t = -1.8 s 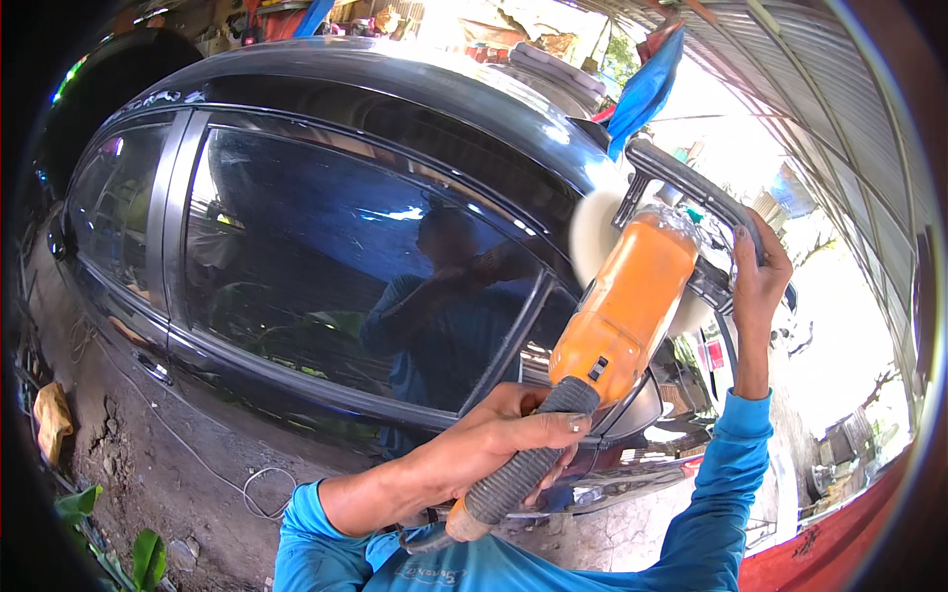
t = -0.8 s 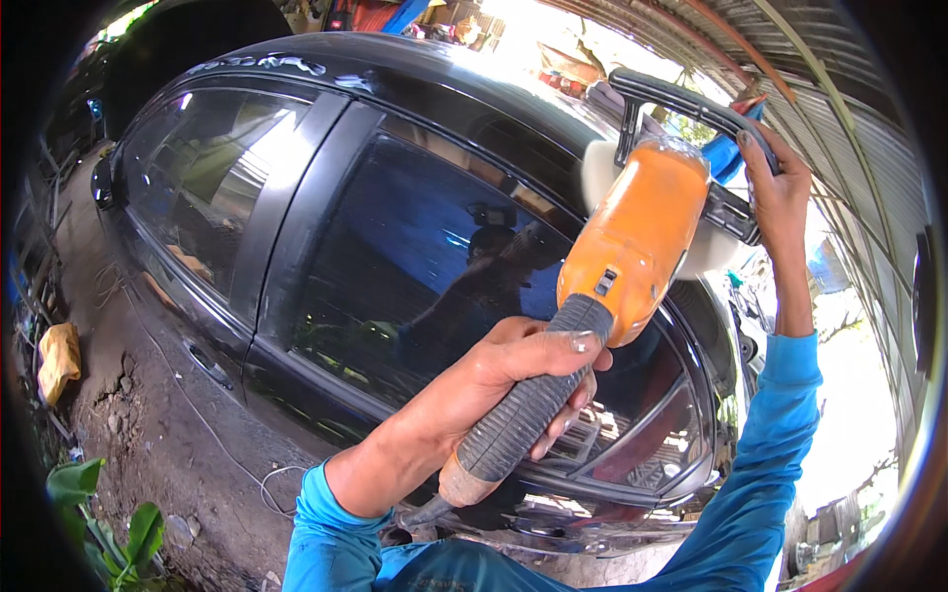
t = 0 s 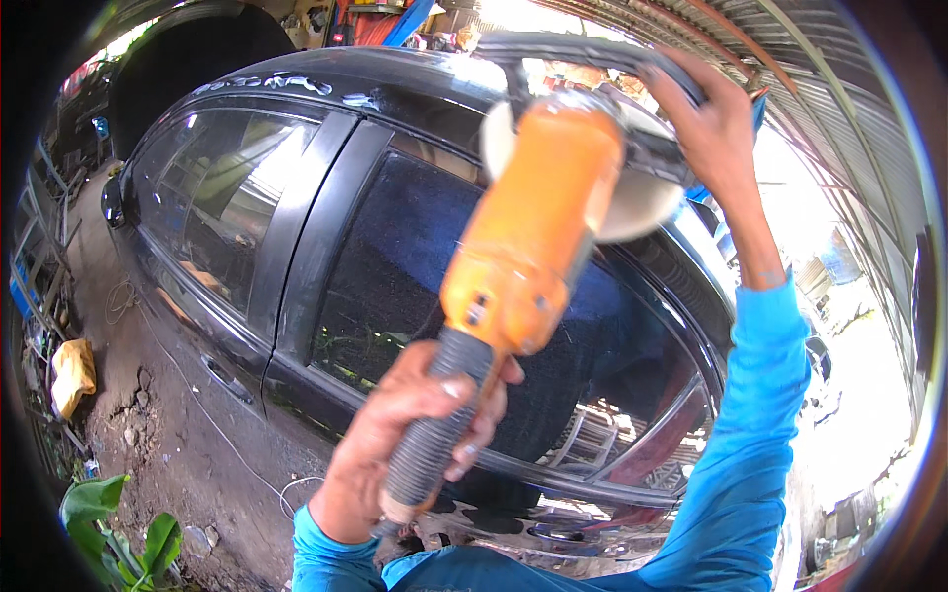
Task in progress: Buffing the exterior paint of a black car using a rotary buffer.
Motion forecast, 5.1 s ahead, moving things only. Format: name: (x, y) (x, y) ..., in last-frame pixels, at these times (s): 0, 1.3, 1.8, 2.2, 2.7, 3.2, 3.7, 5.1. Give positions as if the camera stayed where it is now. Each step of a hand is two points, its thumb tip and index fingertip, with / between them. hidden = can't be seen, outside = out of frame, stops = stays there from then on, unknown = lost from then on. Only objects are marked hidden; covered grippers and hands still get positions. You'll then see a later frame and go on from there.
orange rotary buffer: (533, 231) (699, 396) (743, 463) (738, 489) (726, 468) (723, 510) (724, 508) (763, 457)
left hand: (467, 381)/(514, 375) (633, 514)/(637, 480) (691, 547)/(696, 529) (685, 555)/(690, 543) (651, 558)/(656, 541) (668, 570)/(674, 555) (669, 569)/(673, 554) (742, 525)/(734, 517)
right hand: (648, 77)/(655, 56) (788, 292)/(792, 263) (807, 419)/(819, 401) (792, 472)/(806, 457) (789, 447)/(811, 424) (775, 502)/(788, 489) (778, 499)/(790, 487) (818, 419)/(825, 406)

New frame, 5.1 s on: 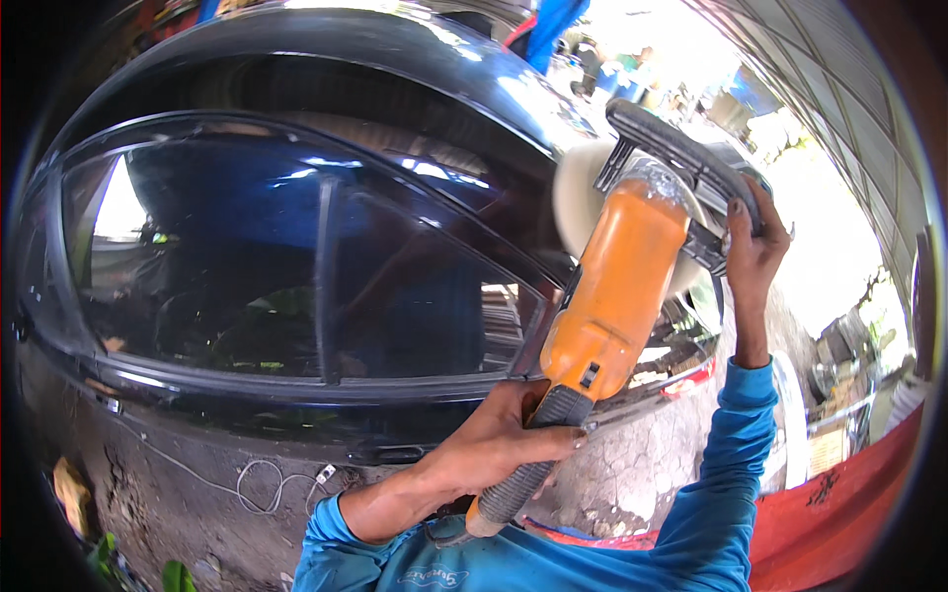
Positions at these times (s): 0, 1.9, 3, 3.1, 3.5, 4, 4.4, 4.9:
orange rotary buffer: (619, 289) (76, 217) hidden hidden hidden hidden hidden hidden
left hand: (583, 443)/(584, 418) (78, 304)/(112, 321) unknown

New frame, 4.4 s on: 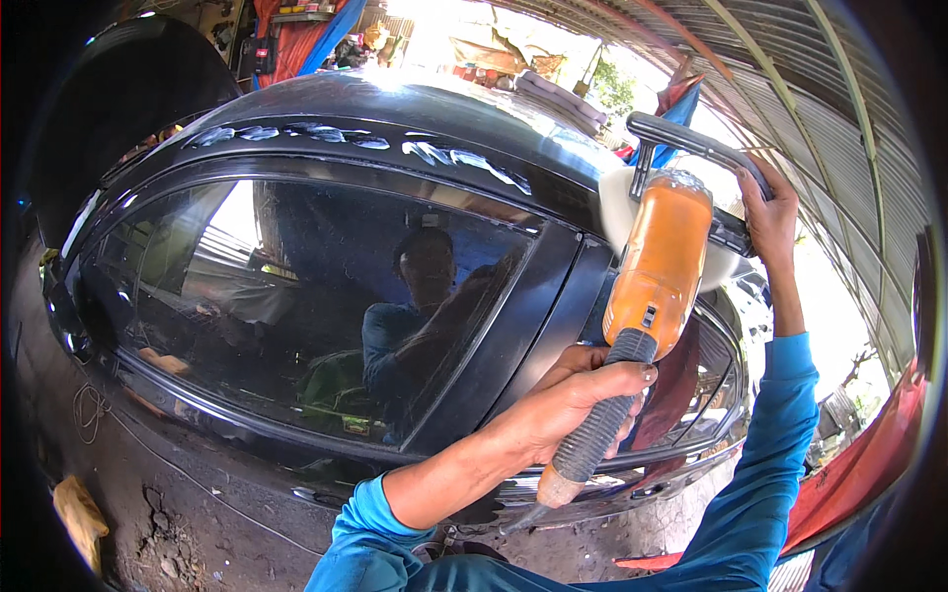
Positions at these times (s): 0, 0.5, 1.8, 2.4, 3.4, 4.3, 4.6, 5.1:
orange rotary buffer: (661, 263) (556, 203) (578, 269) (637, 306) (379, 208) (352, 163) (322, 147) (557, 196)
left hand: (643, 374)/(650, 378) (538, 330)/(553, 353) (540, 442)/(562, 413) (604, 464)/(616, 439) (318, 412)/(383, 385) (276, 333)/(342, 329) (240, 290)/(307, 283) (469, 295)/(495, 333)
right hand: (739, 171)/(744, 156) (638, 66)/(643, 52) (690, 138)/(703, 114) (738, 203)/(745, 180) (526, 33)/(547, 10) (486, 0)/outside outside (680, 99)/(693, 93)

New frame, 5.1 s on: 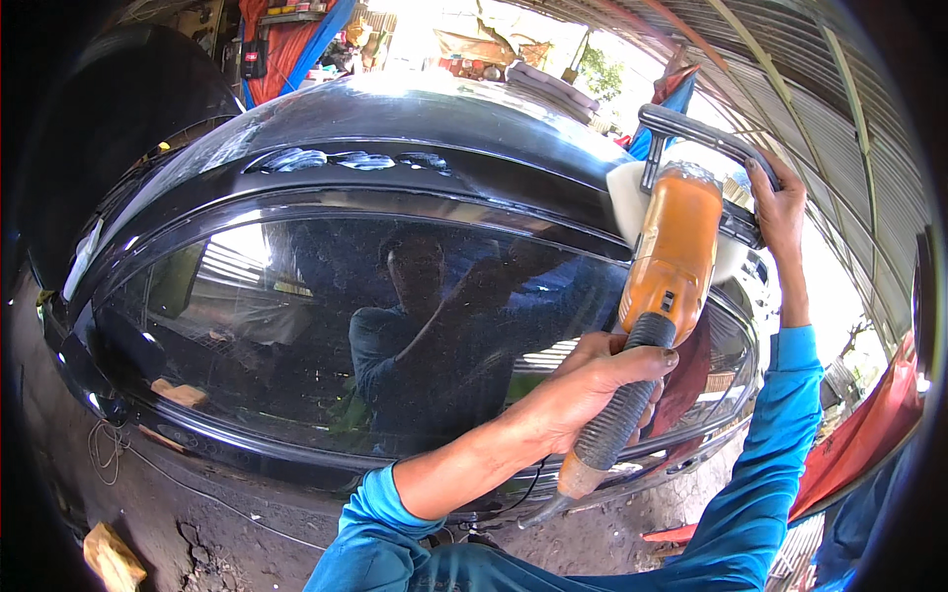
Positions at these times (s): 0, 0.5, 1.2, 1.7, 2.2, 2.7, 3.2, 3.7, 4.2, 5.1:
orange rotary buffer: (674, 252) (520, 191) (556, 215) (633, 268) (450, 256) (647, 296) (651, 304) (449, 253) (273, 238) (242, 262)
left hand: (672, 354)/(663, 371) (514, 360)/(548, 346) (549, 387)/(564, 380) (609, 428)/(617, 421) (453, 486)/(482, 438) (627, 457)/(630, 427) (628, 452)/(625, 447) (374, 479)/(441, 439) (210, 450)/(284, 422) (219, 479)/(285, 433)
right hand: (748, 162)/(751, 150) (600, 32)/(606, 21) (649, 69)/(652, 55) (733, 160)/(740, 143) (573, 53)/(581, 28) (746, 194)/(751, 174) (754, 196)/(760, 177) (615, 72)/(630, 47) (422, 11)/outside (373, 32)/outside

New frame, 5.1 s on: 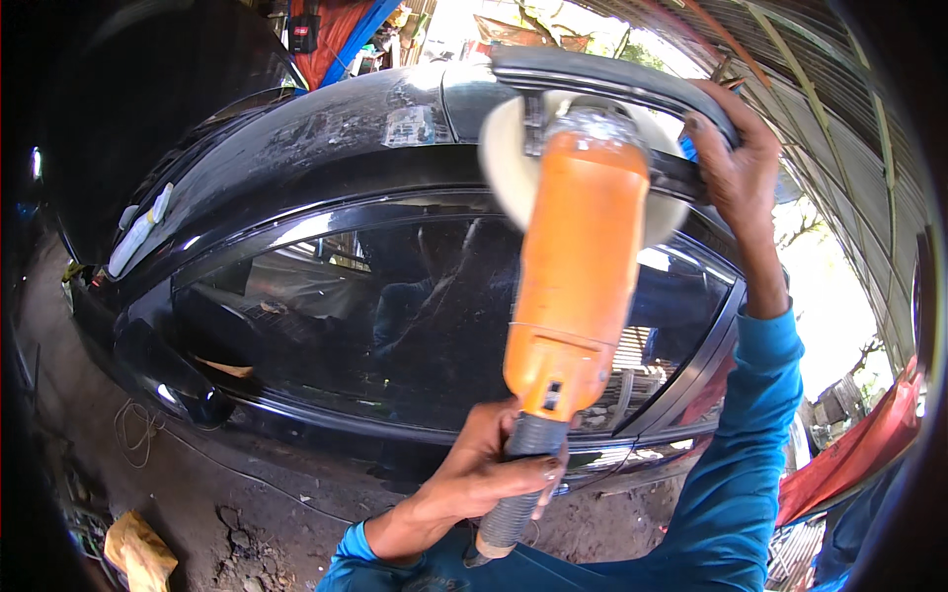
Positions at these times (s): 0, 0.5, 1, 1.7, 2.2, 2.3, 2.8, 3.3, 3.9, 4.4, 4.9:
orange rotary buffer: (578, 272) (708, 295) (622, 276) (449, 253) (708, 269) (716, 266) (633, 199) (400, 200) (404, 246) (708, 281) (665, 272)
left hand: (554, 467)/(573, 414) (687, 427)/(688, 406) (593, 462)/(614, 418) (456, 470)/(496, 413) (708, 393)/(695, 396) (720, 376)/(708, 388) (644, 325)/(639, 360) (389, 406)/(458, 366) (412, 465)/(479, 404) (702, 411)/(689, 415) (644, 436)/(649, 414)
right hand: (683, 118)/(684, 85) (794, 215)/(799, 197) (727, 133)/(733, 105) (532, 44)/(542, 11) (784, 175)/(786, 160) (787, 177)/(789, 165) (706, 74)/(703, 62) outside (472, 9)/outside (785, 188)/(788, 170) (755, 146)/(761, 124)

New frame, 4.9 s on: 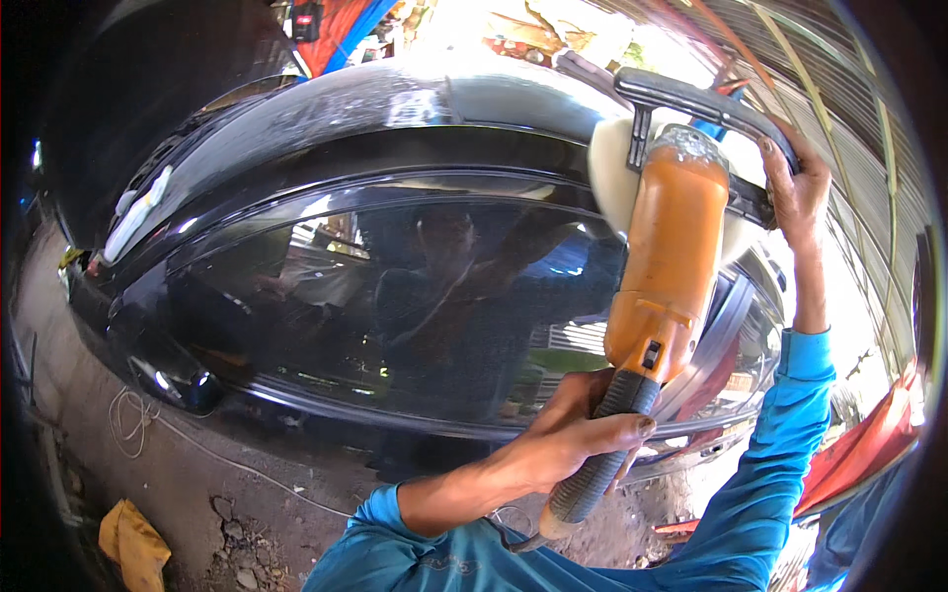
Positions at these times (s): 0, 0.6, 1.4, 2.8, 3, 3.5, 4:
orange rotary buffer: (668, 260) (222, 305) (372, 320) (762, 281) (772, 273) (703, 259) (539, 237)
left hand: (647, 426)/(651, 405) (252, 551)/(279, 476) (320, 546)/(308, 488) (678, 427)/(650, 372) (710, 389)/(681, 340) (544, 449)/(482, 366) (437, 375)/(424, 318)
right hand: (759, 139)/(765, 119) (287, 53)/(325, 5) (478, 137)/(508, 95) (770, 270)/(797, 259) (774, 269)/(798, 258) (739, 239)/(783, 223) (618, 170)/(665, 128)

